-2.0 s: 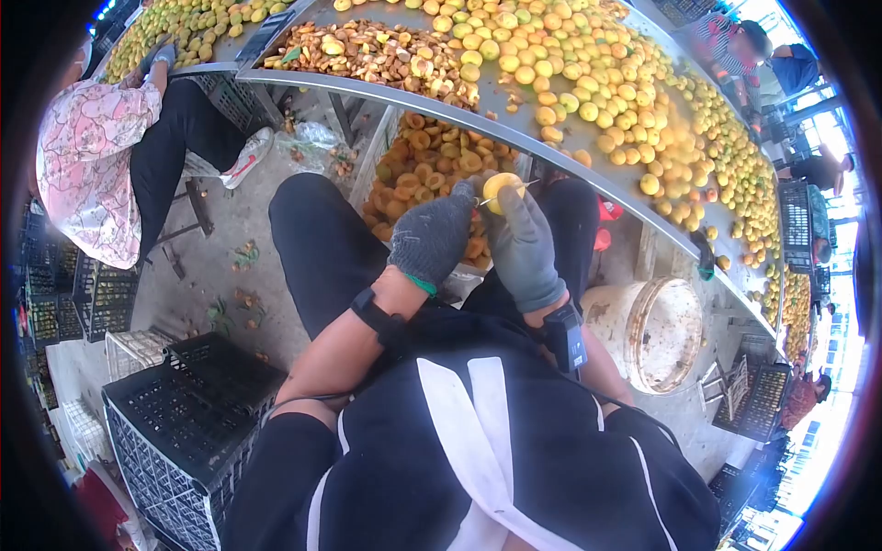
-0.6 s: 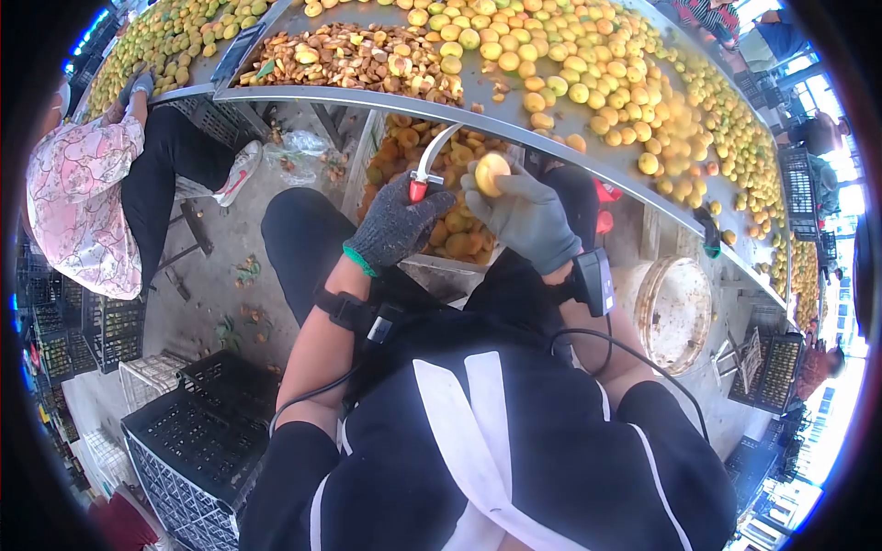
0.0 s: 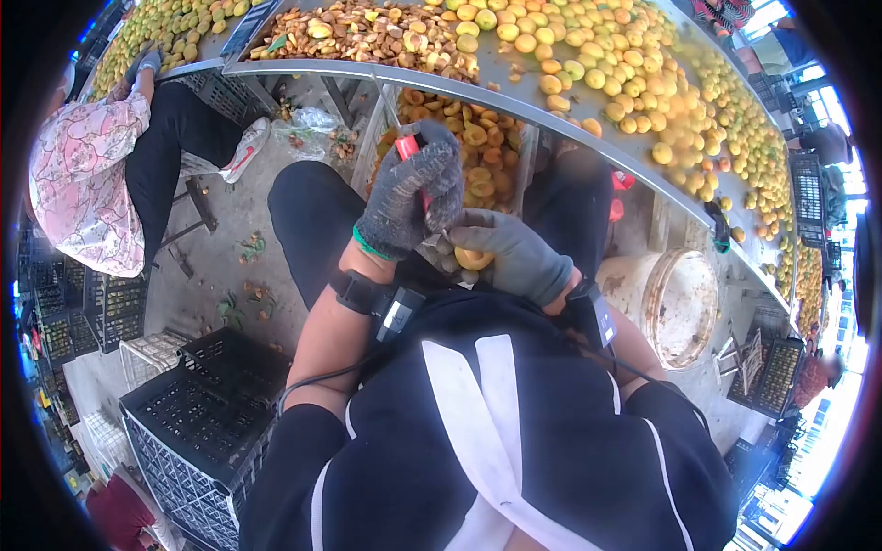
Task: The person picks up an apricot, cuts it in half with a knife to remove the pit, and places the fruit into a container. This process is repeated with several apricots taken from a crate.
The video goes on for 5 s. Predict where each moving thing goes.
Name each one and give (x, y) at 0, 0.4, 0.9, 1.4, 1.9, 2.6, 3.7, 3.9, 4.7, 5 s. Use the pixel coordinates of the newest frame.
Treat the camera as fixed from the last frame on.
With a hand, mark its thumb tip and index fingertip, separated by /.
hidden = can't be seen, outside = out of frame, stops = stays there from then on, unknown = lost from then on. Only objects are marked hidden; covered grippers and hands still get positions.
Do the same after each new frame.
red-handled curved knife: (405, 142) (387, 135) (365, 133) (353, 133) (380, 138) (394, 132) (362, 135) (366, 137) (387, 138) (308, 139)
yellow-orange apricot: (473, 253) (476, 243) (476, 239) (474, 241) (474, 257) (489, 243) (474, 233) (477, 232) (484, 240) (492, 143)
left hand: (441, 150)/(451, 148) (417, 122)/(432, 124) (393, 115)/(420, 132) (374, 114)/(402, 130) (400, 126)/(422, 146) (409, 117)/(426, 142) (404, 109)/(419, 126) (409, 117)/(423, 134) (421, 119)/(435, 141) (326, 118)/(349, 135)
right hand: (459, 227)/(443, 232) (479, 203)/(448, 220) (467, 248)/(459, 194) (454, 253)/(462, 226) (451, 264)/(458, 242) (455, 262)/(470, 222) (469, 245)/(452, 200) (468, 243)/(451, 199) (477, 212)/(467, 216) (498, 103)/(477, 121)

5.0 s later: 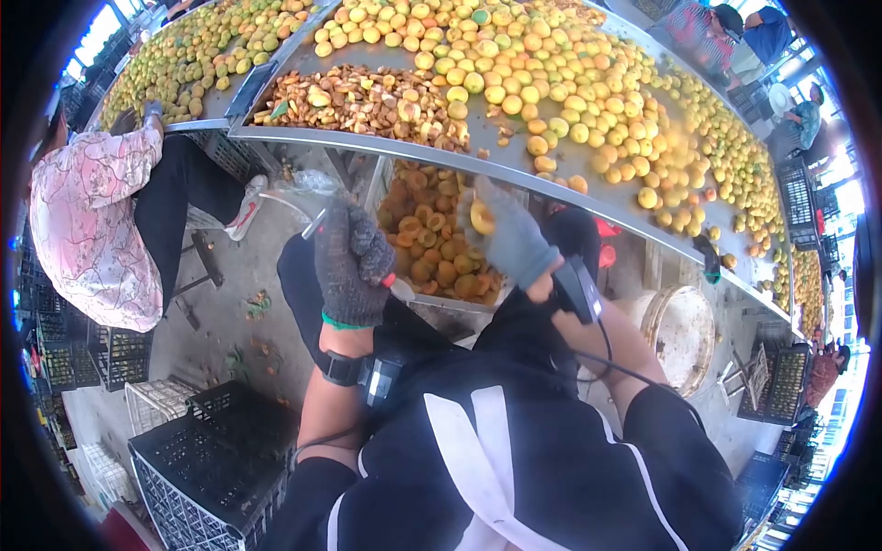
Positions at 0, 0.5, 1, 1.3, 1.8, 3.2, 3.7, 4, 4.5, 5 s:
red-handled curved knife: (318, 223) (352, 243) (362, 240) (378, 241) (405, 241) (427, 240) (479, 272) (506, 281) (516, 248) (519, 277)
yellow-orange apricot: (482, 216) (471, 133) (457, 182) hidden hidden hidden hidden hidden hidden hidden
yellow-orange apricot: hidden hidden hidden hidden hidden (593, 167) (557, 228) (525, 280) (558, 258) (555, 284)
left hand: (334, 203)/(355, 220) (368, 230)/(377, 244) (378, 232)/(385, 243) (391, 233)/(400, 248) (419, 237)/(420, 250) (459, 247)/(451, 251) (486, 293)/(471, 273) (515, 305)/(505, 287) (508, 284)/(503, 266) (511, 302)/(503, 271)
right hand: (486, 179)/(469, 196) (458, 126)/(468, 110) (449, 163)/(443, 165) (479, 196)/(474, 185) (623, 187)/(626, 177) (585, 179)/(580, 163) (497, 275)/(488, 259) (522, 261)/(507, 256) (537, 278)/(538, 240) (532, 310)/(535, 262)

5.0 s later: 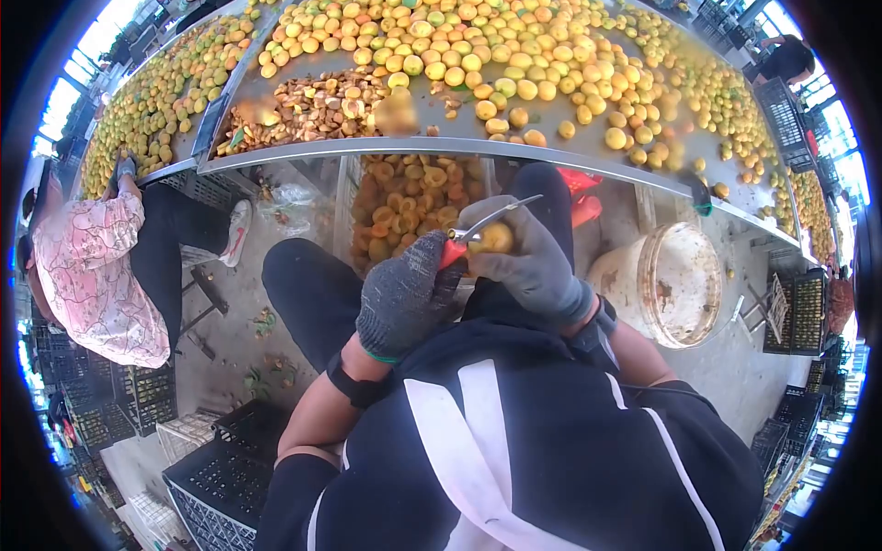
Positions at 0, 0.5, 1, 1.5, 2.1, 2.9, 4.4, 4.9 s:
red-handled curved knife: (459, 241) (469, 248) (445, 238) (442, 251) (433, 242) (429, 276) (428, 246) (435, 242)
yellow-orange apricot: (492, 240) (499, 243) (481, 241) (487, 266) (464, 248) (511, 232) (465, 224) (475, 215)
left hand: (457, 267)/(441, 238) (465, 274)/(451, 247) (470, 275)/(466, 270) (448, 276)/(473, 272) (459, 279)/(453, 257) (443, 286)/(439, 248) (431, 259)/(419, 235) (451, 260)/(430, 229)
right hand: (470, 270)/(468, 222) (473, 269)/(476, 231) (475, 259)/(467, 212) (462, 282)/(469, 260) (440, 264)/(454, 234) (485, 276)/(480, 218) (449, 235)/(449, 198) (464, 214)/(452, 196)

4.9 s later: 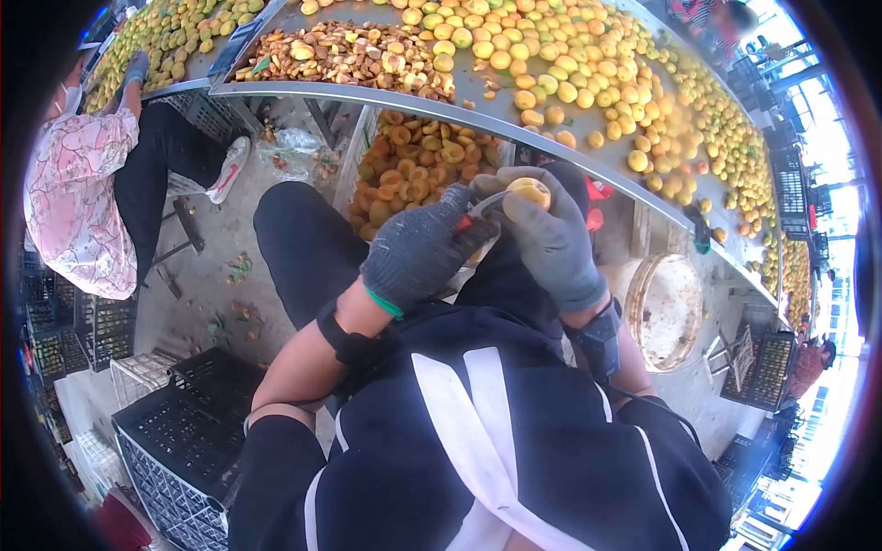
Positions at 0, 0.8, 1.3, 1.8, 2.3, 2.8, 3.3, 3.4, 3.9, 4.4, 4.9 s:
red-handled curved knife: (470, 215) (482, 207) (378, 137) (458, 229) (466, 236) (463, 237) (463, 199) (468, 192) (462, 174) (467, 186) (461, 191)
yellow-orange apricot: (526, 197) (509, 184) (520, 179) (538, 209) (535, 225) (523, 229) (508, 183) (506, 176) (499, 163) (497, 174) (488, 181)
left hand: (483, 237)/(467, 200) (483, 224)/(476, 189) (413, 156)/(396, 147) (469, 240)/(459, 214) (463, 261)/(459, 220) (464, 261)/(456, 224) (456, 214)/(448, 193) (464, 212)/(455, 189) (461, 199)/(448, 168) (451, 199)/(450, 180) (446, 206)/(444, 179)
right hand: (518, 193)/(505, 172) (507, 187)/(491, 165) (539, 189)/(525, 157) (510, 229)/(520, 184) (514, 241)/(521, 208) (491, 244)/(501, 214) (493, 188)/(492, 152) (510, 171)/(495, 142) (512, 159)/(485, 144) (509, 173)/(484, 154) (499, 179)/(476, 163)

